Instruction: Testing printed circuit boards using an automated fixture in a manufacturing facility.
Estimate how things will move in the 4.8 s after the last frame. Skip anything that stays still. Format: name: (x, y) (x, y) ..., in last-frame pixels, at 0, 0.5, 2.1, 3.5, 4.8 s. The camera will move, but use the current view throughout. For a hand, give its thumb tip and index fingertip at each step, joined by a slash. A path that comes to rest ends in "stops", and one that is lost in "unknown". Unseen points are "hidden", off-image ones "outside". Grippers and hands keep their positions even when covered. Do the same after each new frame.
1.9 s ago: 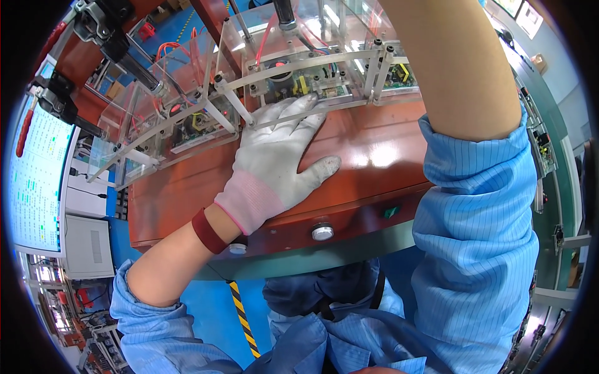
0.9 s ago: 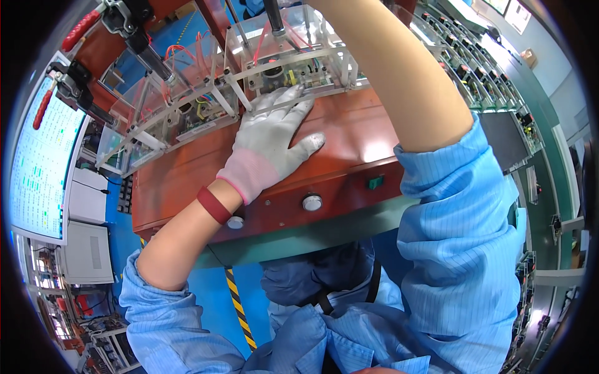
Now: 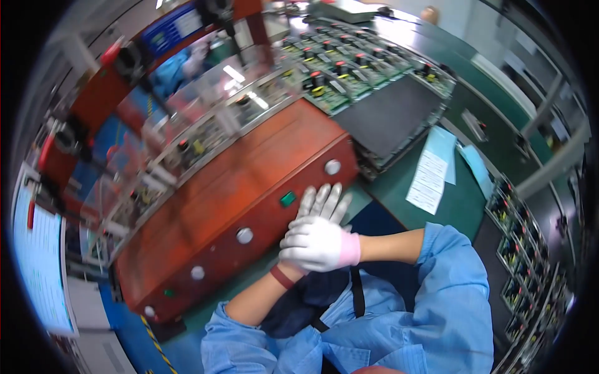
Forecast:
left hand: (342, 228)/(350, 196) (340, 237)/(352, 211) (344, 239)/(355, 213) unknown
right hand: (287, 246)/(272, 230) (302, 259)/(288, 248) unknown

